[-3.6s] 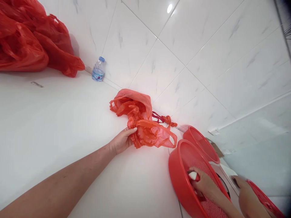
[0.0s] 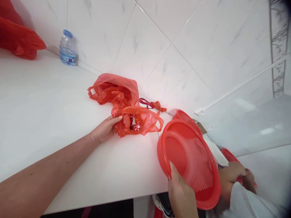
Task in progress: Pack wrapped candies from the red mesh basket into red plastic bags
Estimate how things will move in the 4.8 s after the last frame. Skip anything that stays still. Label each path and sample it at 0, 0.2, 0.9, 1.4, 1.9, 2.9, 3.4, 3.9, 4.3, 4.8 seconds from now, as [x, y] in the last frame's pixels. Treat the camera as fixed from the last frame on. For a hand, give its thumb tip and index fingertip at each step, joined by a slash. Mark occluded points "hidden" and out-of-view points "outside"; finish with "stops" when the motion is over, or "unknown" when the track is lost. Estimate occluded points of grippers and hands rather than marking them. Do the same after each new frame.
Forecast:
red plastic bag: [136, 121] [135, 121] [137, 121] [141, 118] [127, 127] [132, 120] [132, 127] [131, 127] [132, 130] [132, 135]
red mesh basket: [189, 162] [186, 157] [192, 142] stops
left hand: [124, 117]/[127, 114] [123, 116]/[127, 114] [124, 117]/[128, 114] [115, 84]/[116, 86] [102, 78]/[104, 64] [125, 108]/[124, 106] [130, 113]/[131, 111] [124, 112]/[125, 113] [124, 113]/[125, 117] [131, 117]/[132, 116]
right hand: [174, 178]/[171, 161] [174, 183]/[165, 166] [147, 141]/[149, 129] [194, 106]/[193, 96] [175, 129]/[175, 121] [148, 116]/[144, 116] [140, 118]/[135, 115] [146, 117]/[140, 115] [146, 117]/[145, 126] [141, 119]/[137, 125]

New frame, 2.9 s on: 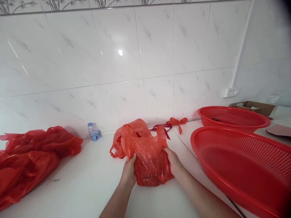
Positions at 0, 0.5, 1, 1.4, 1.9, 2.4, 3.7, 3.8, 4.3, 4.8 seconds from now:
red plastic bag: [150, 160] [153, 170] [154, 170] [156, 174] [157, 182] [163, 185] [157, 185] [158, 185] [159, 189] [160, 187]
left hand: [137, 153]/[137, 151] [143, 156]/[146, 151] [140, 156]/[143, 155] [141, 157]/[143, 161] [147, 158]/[149, 155] [156, 170]/[151, 151] [150, 159]/[147, 164] [152, 162]/[148, 165] [150, 166]/[145, 169] [152, 168]/[151, 169]
right hand: [163, 146]/[160, 148] [155, 154]/[151, 152] [161, 150]/[155, 151] [161, 149]/[165, 160] [155, 157]/[155, 166] [154, 152]/[154, 157] [157, 166]/[154, 165] [158, 164]/[157, 165] [154, 165]/[151, 163] [157, 164]/[152, 160]

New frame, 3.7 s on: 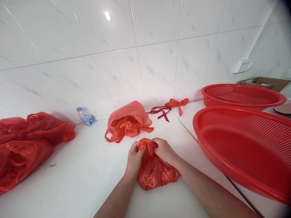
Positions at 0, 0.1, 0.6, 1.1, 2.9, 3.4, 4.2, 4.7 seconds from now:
red plastic bag: [155, 168] [155, 168] [156, 171] [157, 170] hidden [62, 178] stops
red plastic bag: [127, 128] [127, 128] [127, 128] [127, 128] [127, 128] [129, 129] [150, 142] [141, 144]
left hand: [146, 145]/[143, 149] [149, 148]/[144, 151] [147, 151]/[141, 154] [149, 153]/[148, 154] unknown
right hand: [154, 150]/[151, 149] [156, 148]/[155, 150] [151, 149]/[148, 148] [155, 148]/[149, 145] [141, 147]/[136, 137] [137, 141]/[134, 132] unknown

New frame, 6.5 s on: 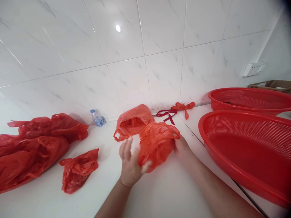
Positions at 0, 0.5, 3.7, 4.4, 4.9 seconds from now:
red plastic bag: [157, 144] [154, 153] [138, 157] [141, 157] [145, 158]
left hand: [150, 157]/[140, 144] [150, 152]/[138, 140] [151, 158]/[150, 148] [150, 156]/[148, 147] [158, 167]/[158, 152]
right hand: [168, 133]/[168, 133] [160, 148]/[156, 142] [155, 154]/[158, 159] [170, 144]/[168, 147] [172, 133]/[173, 135]

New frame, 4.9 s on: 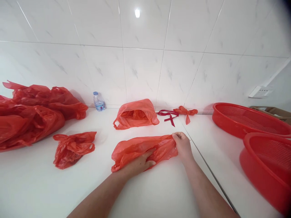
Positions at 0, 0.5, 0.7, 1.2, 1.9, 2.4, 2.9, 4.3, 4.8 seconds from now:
red plastic bag: [143, 151] [147, 151] [150, 149] [152, 147] [164, 150] [156, 151] [151, 141] [143, 149] [140, 151]
red mesh basket: [250, 121] [250, 121] [250, 121] [250, 121] [250, 121] [250, 121] [207, 120] [216, 158] [216, 158]
left hand: [154, 161]/[156, 148] [149, 151]/[151, 153] [140, 141]/[141, 133] [137, 138]/[127, 125] [146, 146]/[148, 138] [139, 140]/[137, 134] [128, 136]/[127, 131] [119, 137]/[122, 135] [114, 139]/[117, 132]
right hand: [173, 133]/[173, 135] [155, 145]/[152, 148] [156, 151]/[154, 141] [157, 144]/[156, 146] [147, 158]/[145, 146] [157, 146]/[151, 142] [201, 138]/[196, 131] [224, 168]/[222, 156] unknown

